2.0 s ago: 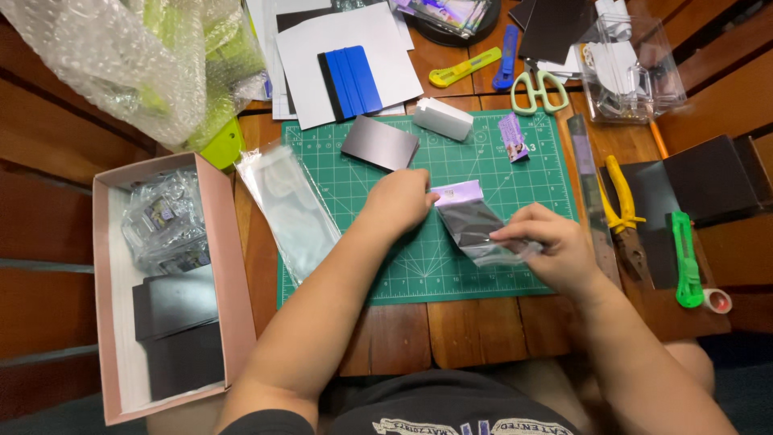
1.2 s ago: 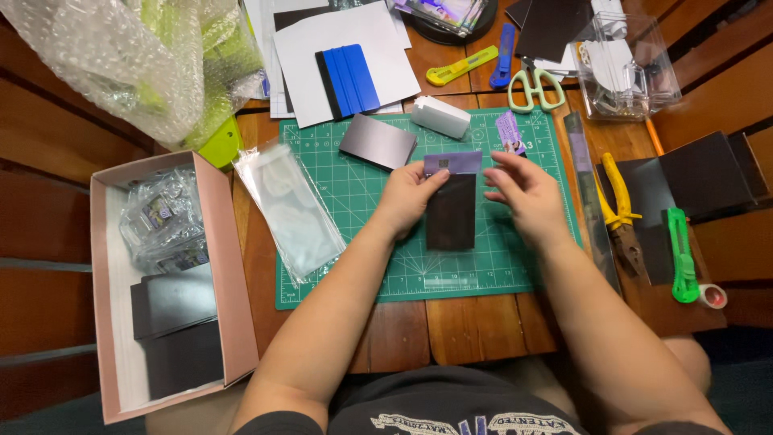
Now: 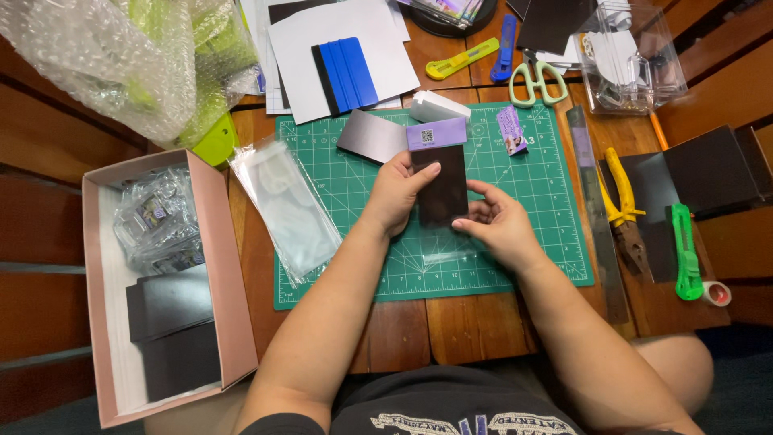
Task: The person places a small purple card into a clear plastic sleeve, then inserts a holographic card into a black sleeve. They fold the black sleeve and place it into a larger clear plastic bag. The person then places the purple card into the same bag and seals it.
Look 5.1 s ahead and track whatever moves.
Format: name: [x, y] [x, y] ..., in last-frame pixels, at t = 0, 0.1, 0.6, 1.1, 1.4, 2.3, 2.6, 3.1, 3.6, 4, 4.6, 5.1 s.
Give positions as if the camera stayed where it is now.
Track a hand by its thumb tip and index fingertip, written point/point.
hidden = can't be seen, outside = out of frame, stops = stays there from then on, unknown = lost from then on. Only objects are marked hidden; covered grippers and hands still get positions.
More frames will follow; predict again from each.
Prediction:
clear sleeve with black card and purple header: [441, 185] [437, 189] [436, 182] [436, 180] [436, 181] [439, 182] [440, 182] [439, 190] [449, 212] [447, 213] [450, 213] [456, 212]
left hand: [441, 166]/[437, 156] [442, 165]/[436, 151] [439, 156]/[437, 147] [444, 156]/[443, 143] [443, 156]/[441, 144] [440, 145]/[442, 138] [443, 147]/[443, 142] [441, 157]/[441, 151] [452, 176]/[450, 165] [435, 175]/[433, 173] [428, 183]/[432, 161] [447, 192]/[456, 176]
right hand: [456, 226]/[465, 182] [453, 230]/[462, 184] [447, 220]/[449, 219] [447, 218]/[449, 219] [446, 219]/[449, 218] [450, 220]/[449, 218] [450, 220]/[450, 220] [466, 199]/[465, 190] [464, 166]/[470, 170] [461, 170]/[463, 166] [455, 172]/[455, 156] [474, 190]/[478, 174]

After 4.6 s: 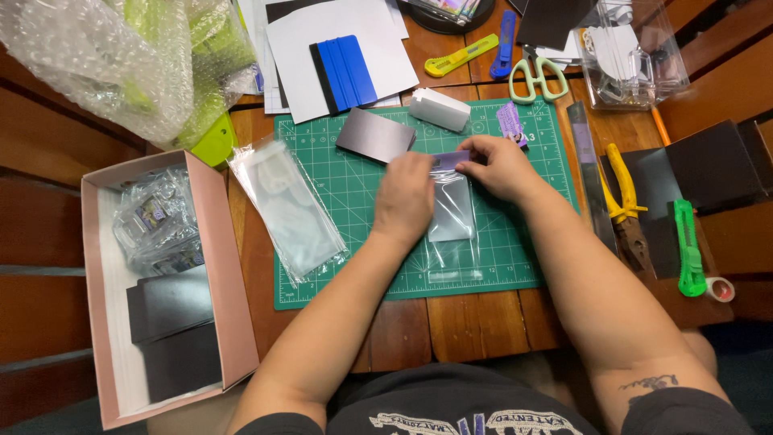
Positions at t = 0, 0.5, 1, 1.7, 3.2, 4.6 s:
left hand: [429, 180]/[433, 159] [448, 189]/[457, 173] [453, 192]/[455, 184] [457, 250]/[452, 174] [456, 251]/[453, 176] [459, 219]/[451, 183]
right hand: [456, 169]/[456, 153] [475, 187]/[479, 171] [460, 293]/[454, 270] [457, 279]/[458, 276] [465, 274]/[464, 275] [444, 114]/[445, 109]

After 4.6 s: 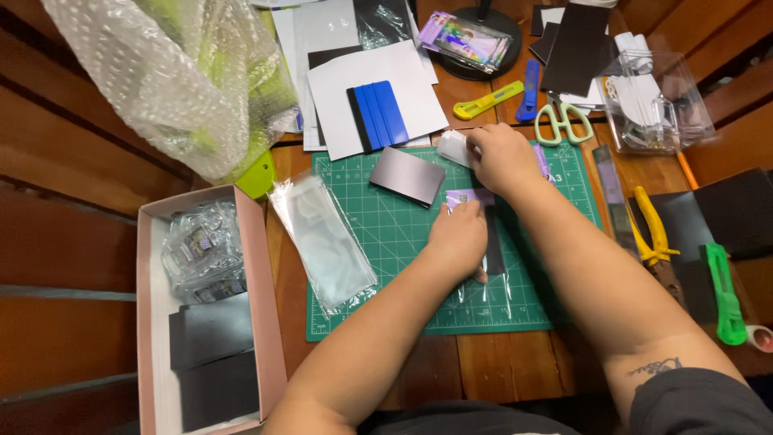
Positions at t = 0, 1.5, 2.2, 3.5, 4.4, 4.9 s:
left hand: [487, 255]/[479, 220] [482, 287]/[478, 207] [481, 286]/[478, 209] [485, 287]/[477, 209] [487, 288]/[478, 214] [486, 294]/[489, 220]
right hand: [472, 154]/[473, 150] [493, 158]/[492, 157] [520, 167]/[524, 173] [487, 209]/[496, 201] [502, 256]/[508, 252] [508, 308]/[507, 291]

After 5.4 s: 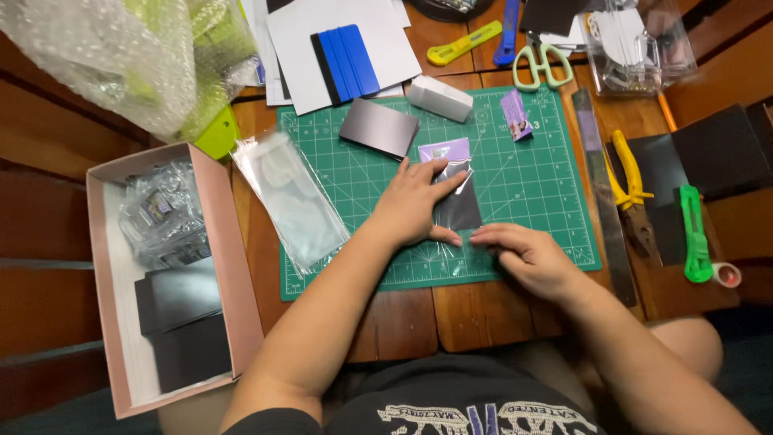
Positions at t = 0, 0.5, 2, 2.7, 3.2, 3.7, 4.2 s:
clear sleeve with black card and purple header: [454, 201] [456, 200] [456, 185] stops
left hand: [460, 249]/[465, 176] [448, 247]/[461, 180] [455, 212]/[437, 208] [453, 212]/[438, 207] [454, 213]/[438, 207] [447, 207]/[446, 173] [436, 204]/[441, 173]
right hand: [499, 252]/[474, 242] [482, 242]/[478, 240] [483, 221]/[487, 206] [485, 219]/[490, 217] [486, 218]/[489, 214] [488, 222]/[470, 197] [477, 216]/[479, 191]

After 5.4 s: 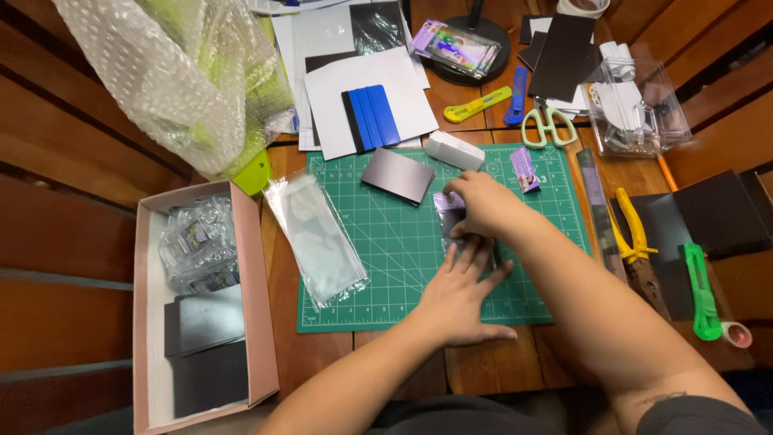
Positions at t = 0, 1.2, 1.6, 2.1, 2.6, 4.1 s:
clear sleeve with black card and purple header: [453, 224] [468, 236] [475, 243] [466, 235] [455, 245] [456, 238]
left hand: [515, 341]/[510, 266] [465, 239]/[457, 235] [467, 254]/[458, 243] [457, 229]/[452, 224] [454, 220]/[448, 210] [439, 201]/[436, 202]
right hand: [458, 237]/[449, 193] [473, 225]/[474, 217] [473, 246]/[481, 243] [460, 234]/[478, 236] [467, 222]/[471, 214] [466, 229]/[456, 204]

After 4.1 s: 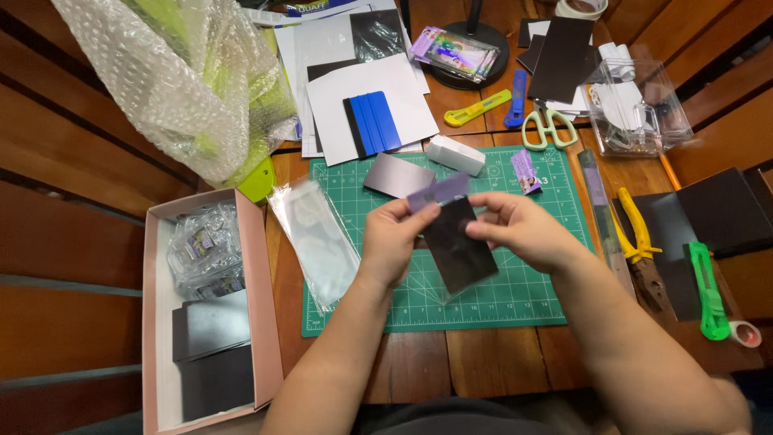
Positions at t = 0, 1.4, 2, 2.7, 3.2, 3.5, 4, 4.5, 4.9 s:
clear sleeve with black card and purple header: [457, 242] [452, 47] [459, 52] stops
empty clear plastic sleeve: [318, 245] [318, 245] [318, 245] [318, 245] [318, 245] [325, 238] [325, 241] [326, 236] [352, 214]
left hand: [439, 205]/[436, 206] [452, 240]/[448, 245] [458, 240]/[455, 244] [444, 240]/[444, 238] [342, 245]/[307, 224] [323, 245]/[294, 237] [297, 244]/[270, 223] [286, 234]/[283, 237] [335, 212]/[309, 196]
right hand: [466, 232]/[456, 208] [457, 74]/[452, 65] [425, 92]/[421, 71] [433, 205]/[428, 202] [425, 218]/[423, 212] [427, 218]/[424, 213] [428, 218]/[426, 214] [428, 218]/[426, 213] [444, 214]/[427, 209]

